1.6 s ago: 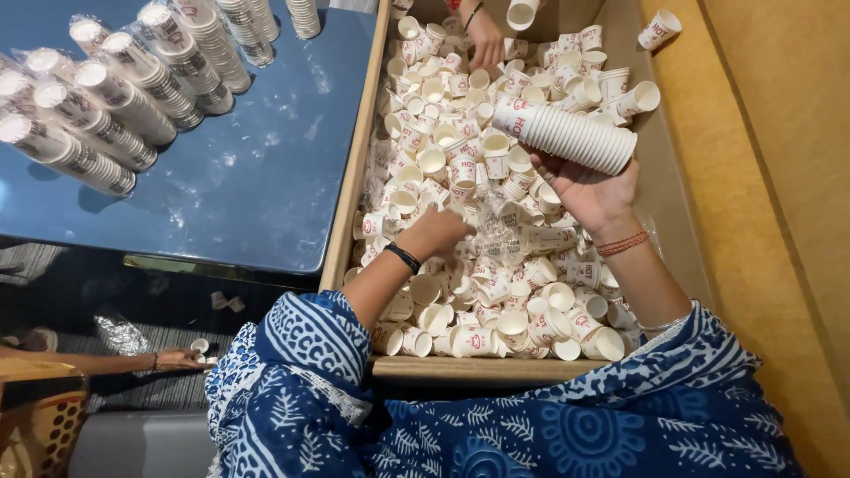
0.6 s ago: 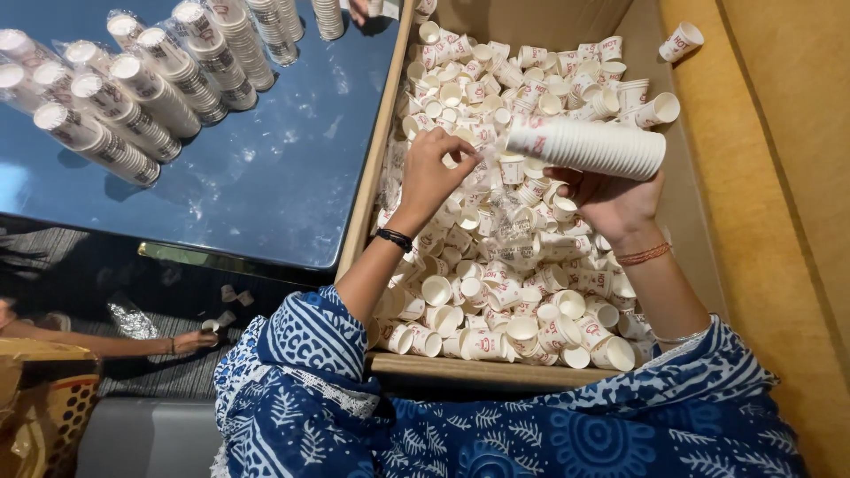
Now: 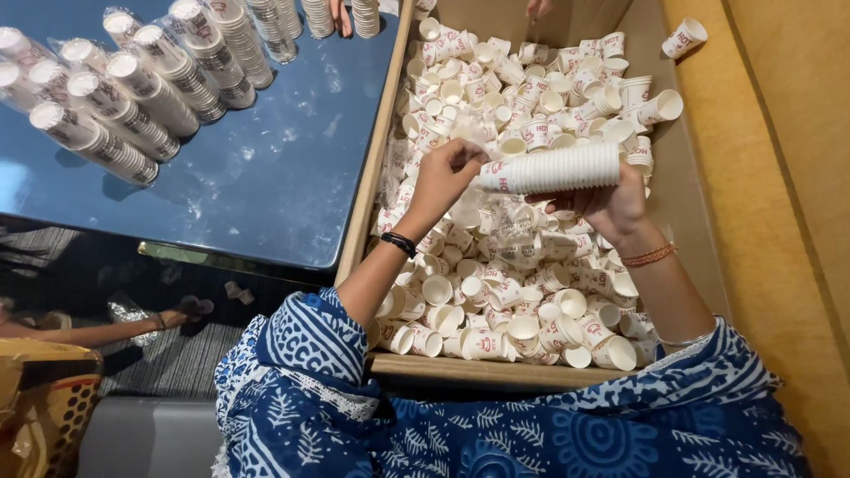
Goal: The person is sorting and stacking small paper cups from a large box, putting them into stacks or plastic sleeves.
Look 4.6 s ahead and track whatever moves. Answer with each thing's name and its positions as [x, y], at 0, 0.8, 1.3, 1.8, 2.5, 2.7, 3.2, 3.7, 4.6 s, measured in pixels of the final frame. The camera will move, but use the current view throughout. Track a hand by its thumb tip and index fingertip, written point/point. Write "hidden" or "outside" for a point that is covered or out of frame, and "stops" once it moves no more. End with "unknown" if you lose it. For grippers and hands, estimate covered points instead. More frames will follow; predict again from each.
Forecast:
stack of white paper cups: [547, 170] [506, 198] [516, 236] [474, 226] [480, 222] [480, 224] [492, 228] [484, 252] [273, 93]
clear plastic sleeve: [494, 212] [495, 231] [518, 224] [474, 226] [484, 222] [485, 223] [492, 228] [484, 252] [273, 93]
left hand: [484, 159]/[482, 157] [494, 171]/[493, 168] [528, 205]/[531, 204] [541, 221]/[548, 207] [521, 222]/[509, 190] [511, 222]/[500, 197] [519, 243]/[516, 152] [523, 219]/[511, 164] [328, 110]/[302, 92]
right hand: [602, 152]/[550, 152] [542, 195]/[518, 190] [534, 209]/[549, 208] [517, 233]/[519, 220] [536, 197]/[533, 189] [523, 209]/[517, 186] [519, 210]/[520, 201] [533, 211]/[522, 209] [539, 165]/[523, 152]

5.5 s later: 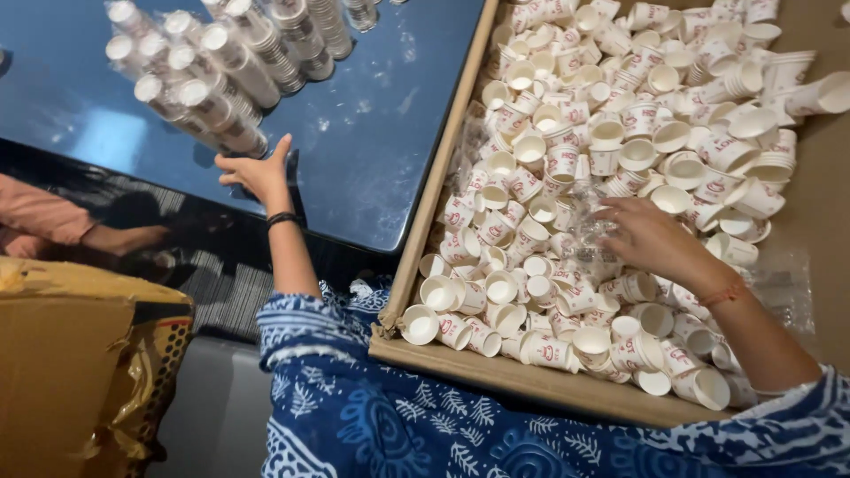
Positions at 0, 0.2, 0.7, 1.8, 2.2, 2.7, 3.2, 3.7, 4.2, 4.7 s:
stack of white paper cups: hidden hidden hidden [548, 182] [552, 182] [546, 192] [565, 202] [558, 191] [560, 188] [579, 182]
white paper cup with red print: hidden hidden hidden hidden [568, 270] [608, 199] [576, 203] hidden hidden hidden
white paper cup with red print: hidden hidden hidden hidden hidden hidden hidden [554, 291] [570, 262] [618, 192]
left hand: [283, 137]/[213, 150] [322, 99]/[267, 79] [552, 248]/[548, 208] [568, 209]/[551, 171] [557, 208]/[557, 170] [546, 217]/[557, 182] [573, 237]/[597, 176] [573, 226]/[568, 173] [574, 217]/[562, 176] [592, 216]/[590, 171]
right hand: [597, 238]/[595, 215] [571, 281]/[557, 255] [585, 238]/[565, 228] [577, 278]/[571, 256] [560, 278]/[559, 264] [602, 226]/[597, 186] [600, 224]/[610, 154] [555, 308]/[560, 286] [583, 272]/[597, 261] [604, 203]/[615, 163]

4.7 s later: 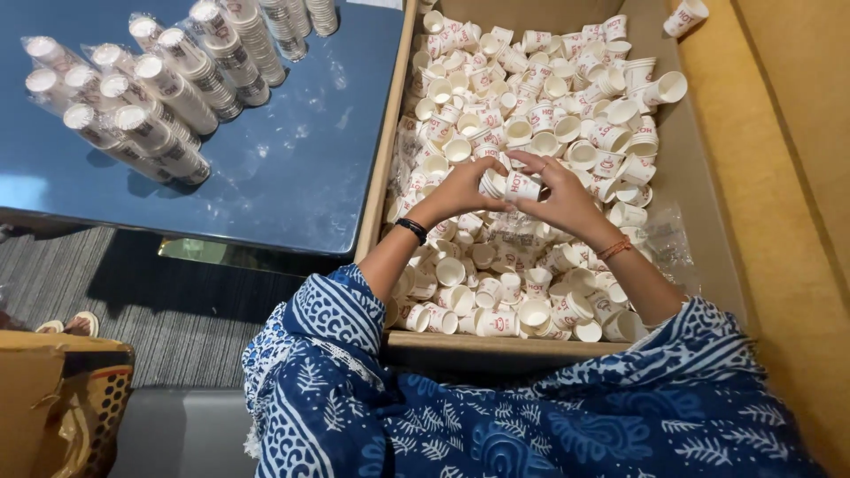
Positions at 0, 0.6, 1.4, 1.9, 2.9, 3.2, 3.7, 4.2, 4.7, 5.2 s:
stack of white paper cups: [494, 185] [496, 176] [497, 200] [499, 194] [501, 179] [499, 180] [497, 193] [501, 191] [501, 201] [507, 198]
few nested paper cups: hidden hidden [559, 223] [527, 173] [521, 165] hidden hidden hidden hidden hidden
white paper cup with red print: hidden hidden hidden hidden hidden hidden hidden hidden [563, 190] [524, 194]
left hand: [509, 211]/[502, 175] [514, 208]/[503, 141] [507, 224]/[505, 189] [514, 221]/[505, 183] [522, 210]/[510, 158] [518, 204]/[504, 158] [520, 213]/[503, 191] [524, 211]/[514, 176] [520, 223]/[509, 191] [519, 225]/[520, 177]
right hand: [515, 198]/[518, 164] [503, 185]/[498, 183] [557, 237]/[563, 216] [538, 180]/[535, 176] [531, 180]/[529, 180] [545, 161]/[538, 176] [565, 188]/[560, 183] [521, 198]/[522, 192] [573, 185]/[570, 181] [537, 180]/[527, 175]

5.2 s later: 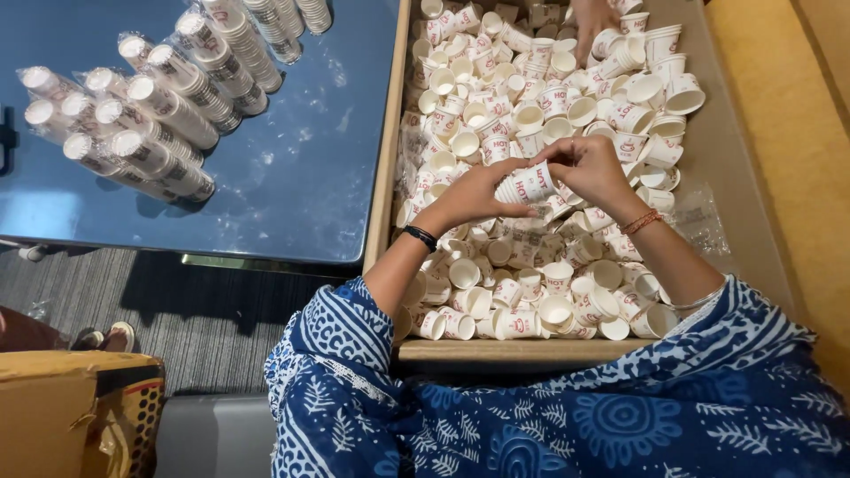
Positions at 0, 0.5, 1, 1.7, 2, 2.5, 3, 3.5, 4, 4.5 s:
stack of white paper cups: [518, 187] [518, 176] [519, 188] [513, 187] [518, 182] [505, 168] [516, 185] [499, 165] [525, 183] [529, 171]
white paper cup with red print: hidden hidden hidden [559, 163] [529, 178] hidden hidden hidden hidden hidden
white paper cup with red print: hidden hidden hidden hidden hidden [491, 256] [531, 181] hidden hidden hidden
white paper cup with red print: hidden hidden hidden hidden hidden hidden hidden [481, 294] [550, 173] [554, 159]
left hand: [532, 216]/[531, 164] [530, 204]/[523, 142] [535, 215]/[541, 162] [523, 208]/[523, 148] [523, 210]/[529, 135] [524, 179]/[510, 142] [525, 209]/[534, 157] [523, 185]/[503, 142] [523, 219]/[538, 142] [528, 210]/[539, 142]
right hand: [550, 165]/[539, 160] [544, 163]/[531, 155] [540, 188]/[529, 145] [572, 189]/[557, 140] [534, 200]/[518, 155] [491, 241]/[489, 239] [540, 175]/[539, 171] [477, 283]/[471, 275] [557, 158]/[552, 153] [560, 149]/[551, 141]

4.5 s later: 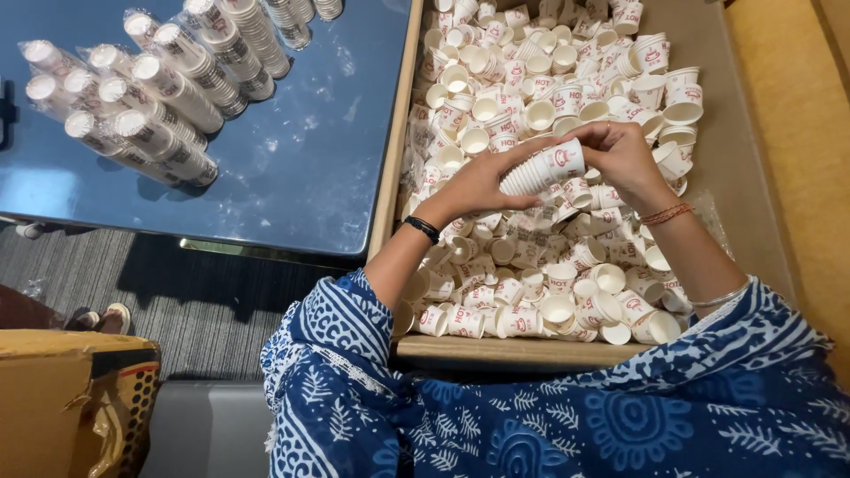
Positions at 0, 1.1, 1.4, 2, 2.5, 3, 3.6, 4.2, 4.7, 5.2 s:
stack of white paper cups: [541, 169] [522, 181] [523, 177] [528, 194] [524, 199] [539, 183] [559, 170] [544, 167] [549, 192] [587, 93]
clear plastic sleeve: [531, 219] [531, 219] [531, 219] [531, 219] [531, 219] [531, 219] [531, 219] [531, 219] [521, 207] [517, 201]
white paper cup with red print: hidden hidden hidden hidden [574, 210] [584, 163] [588, 157] [616, 127] hidden hidden
left hand: [538, 208]/[553, 139] [523, 208]/[532, 158] [527, 205]/[532, 132] [527, 227]/[557, 155] [509, 224]/[541, 176] [529, 219]/[547, 143] [535, 216]/[567, 139] [530, 202]/[561, 130] [559, 209]/[566, 138] [495, 249]/[494, 244]
right hand: [572, 148]/[563, 140] [613, 241]/[616, 229] [570, 181]/[567, 129] [539, 208]/[540, 141] [595, 244]/[587, 237] [592, 153]/[583, 144] [592, 147]/[582, 138] [621, 122]/[611, 110] [570, 182]/[526, 172] [641, 76]/[581, 62]

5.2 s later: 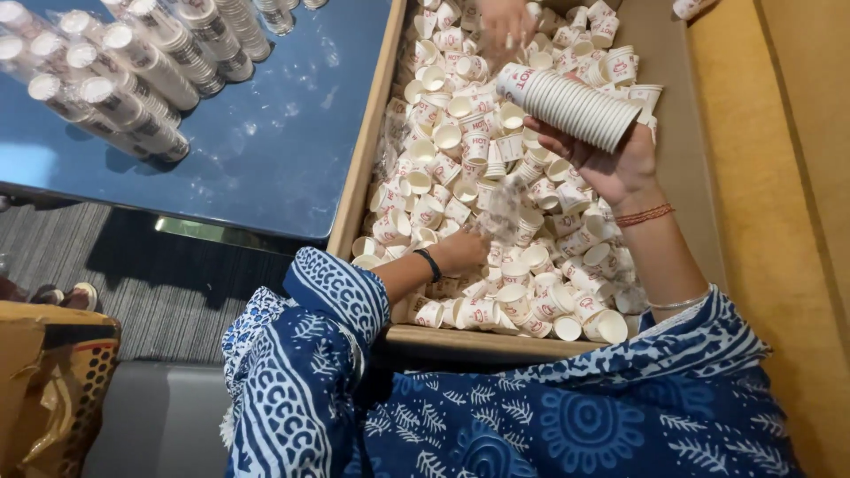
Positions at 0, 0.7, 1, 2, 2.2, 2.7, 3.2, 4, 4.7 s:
stack of white paper cups: [568, 108] [532, 160] [522, 160] [524, 163] [529, 160] [518, 155] [505, 188] [501, 214] [484, 229]
clear plastic sleeve: [499, 210] [471, 182] [467, 171] [447, 112] [447, 111] [459, 118] [498, 187] [500, 201] [482, 216]
left hand: [477, 256]/[476, 251] [460, 167]/[468, 143] [472, 173]/[476, 135] [484, 173]/[496, 117] [484, 173]/[496, 115] [512, 185]/[511, 125] [553, 242]/[550, 170] [517, 205]/[511, 173] [504, 208]/[494, 186]
right hand: [618, 94]/[564, 79] [578, 140]/[520, 132] [561, 153]/[524, 145] [551, 174]/[515, 131] [577, 163]/[517, 131] [548, 175]/[541, 152] [535, 182]/[544, 172] [596, 135]/[602, 124] [513, 194]/[516, 173]

